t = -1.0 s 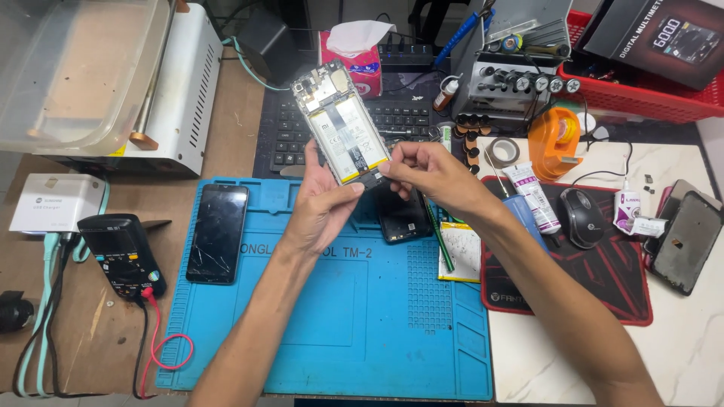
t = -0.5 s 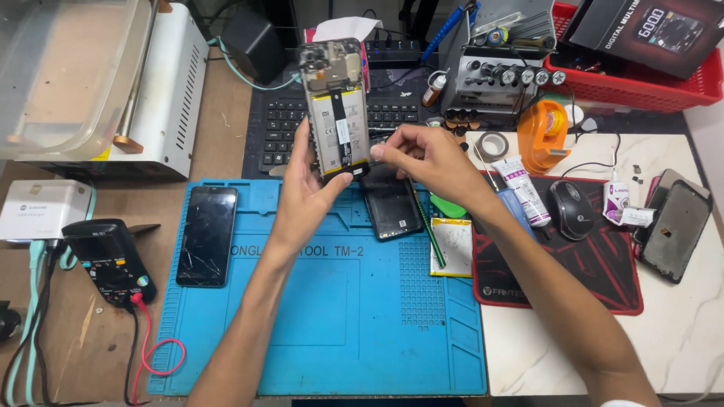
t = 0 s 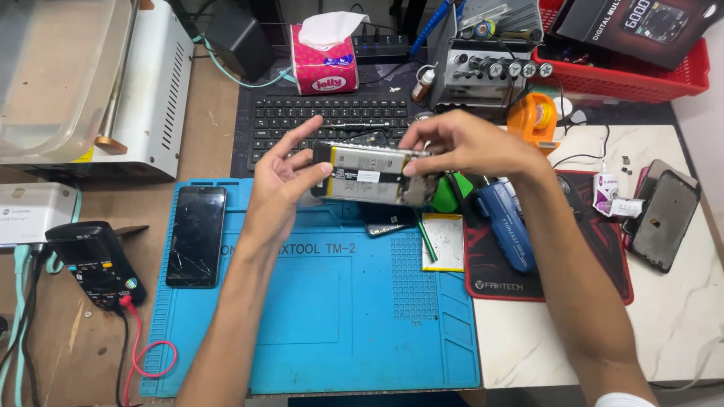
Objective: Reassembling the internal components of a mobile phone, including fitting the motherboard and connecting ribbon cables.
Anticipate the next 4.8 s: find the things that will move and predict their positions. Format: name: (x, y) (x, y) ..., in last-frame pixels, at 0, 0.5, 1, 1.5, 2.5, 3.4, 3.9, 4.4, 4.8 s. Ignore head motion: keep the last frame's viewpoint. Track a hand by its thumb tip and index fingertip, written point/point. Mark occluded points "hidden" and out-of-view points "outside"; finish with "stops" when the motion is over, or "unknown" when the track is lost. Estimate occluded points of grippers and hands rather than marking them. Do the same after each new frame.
opened phone with exposed battery and motherboard: (371, 175) (321, 200) (334, 194) (344, 213) (350, 220) stops
black precision screwdriver: (368, 125) (368, 125) (353, 107) (417, 114) (406, 125) (407, 124) (408, 127) (405, 127) (403, 123)
left hand: (328, 171)/(318, 123) (307, 143)/(311, 149) (302, 149)/(301, 155) (334, 163)/(342, 145) (369, 177)/(368, 167) (365, 170)/(367, 168) (371, 173)/(377, 174) (372, 175)/(376, 174) (351, 165)/(368, 156)
right hand: (403, 179)/(396, 163) (368, 131)/(371, 122) (352, 117)/(353, 102) (397, 137)/(402, 115) (392, 137)/(398, 115) (392, 139)/(397, 112) (388, 145)/(394, 118) (387, 149)/(391, 119) (398, 138)/(428, 91)

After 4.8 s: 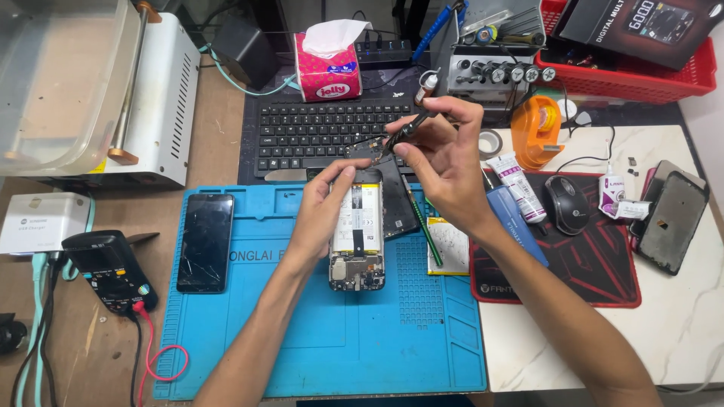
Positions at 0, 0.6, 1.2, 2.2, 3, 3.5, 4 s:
opened phone with exposed battery and motherboard: (358, 231) (356, 230) (359, 230) (355, 221) (357, 223) (357, 188) (329, 191)
black precision screwdriver: (404, 133) (386, 155) (392, 156) (392, 151) (397, 146) (428, 123) (403, 131)
left hand: (354, 172)/(371, 163) (348, 174)/(360, 149) (352, 174)/(362, 150) (349, 165)/(359, 148) (351, 166)/(361, 151) (377, 131)/(391, 119) (357, 140)/(371, 133)
right hand: (400, 147)/(429, 101) (388, 161)/(402, 129) (390, 164)/(412, 137) (379, 158)/(411, 131) (383, 160)/(411, 127) (417, 132)/(462, 97) (397, 144)/(426, 107)

